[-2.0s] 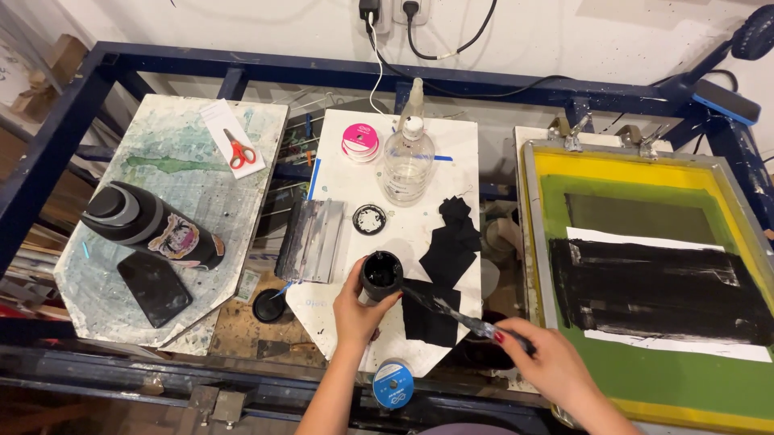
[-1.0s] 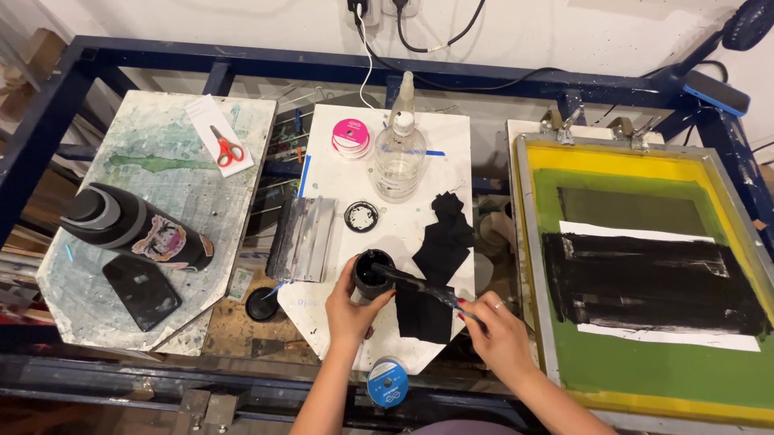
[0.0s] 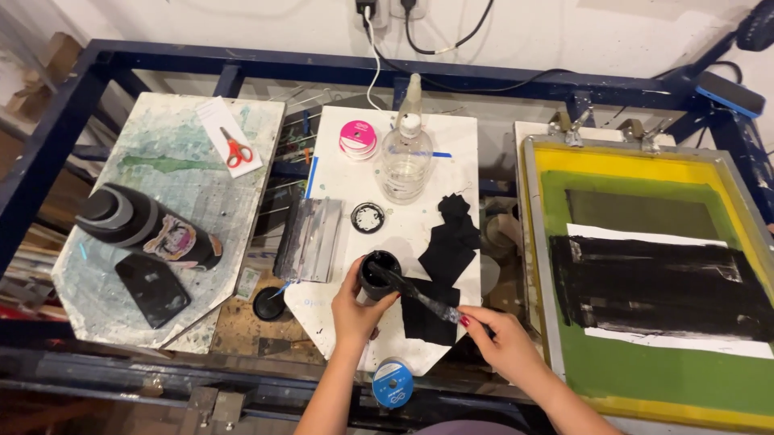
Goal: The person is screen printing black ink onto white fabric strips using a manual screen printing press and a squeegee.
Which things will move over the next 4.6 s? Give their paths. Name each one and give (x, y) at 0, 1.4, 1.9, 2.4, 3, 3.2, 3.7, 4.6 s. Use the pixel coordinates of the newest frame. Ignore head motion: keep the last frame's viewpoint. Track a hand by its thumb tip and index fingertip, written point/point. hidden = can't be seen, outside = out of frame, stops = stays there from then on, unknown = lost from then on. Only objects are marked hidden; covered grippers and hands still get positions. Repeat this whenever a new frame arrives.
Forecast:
ink-covered palette knife: (433, 304) (743, 405) outside (624, 378) (476, 347) (477, 327) (554, 248) (549, 239)
right hand: (467, 320)/(455, 308) outside/(716, 385) outside/(716, 405) outside/(635, 353) outside/(508, 356) (528, 412)/(531, 364) outside (754, 402)/(753, 408)

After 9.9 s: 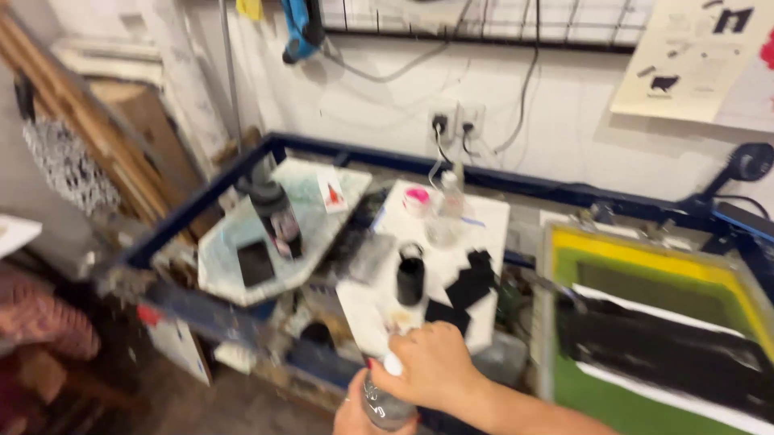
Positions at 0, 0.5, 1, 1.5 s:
clear plastic bottle with white cap: (387, 394) (350, 286) (357, 284) (359, 289)
left hand: (418, 419)/(364, 367) (374, 305)/(350, 271) (369, 306)/(367, 269) (369, 311)/(364, 271)
right hand: (374, 364)/(404, 358) (341, 258)/(364, 269) (345, 266)/(364, 262) (404, 291)/(423, 246)

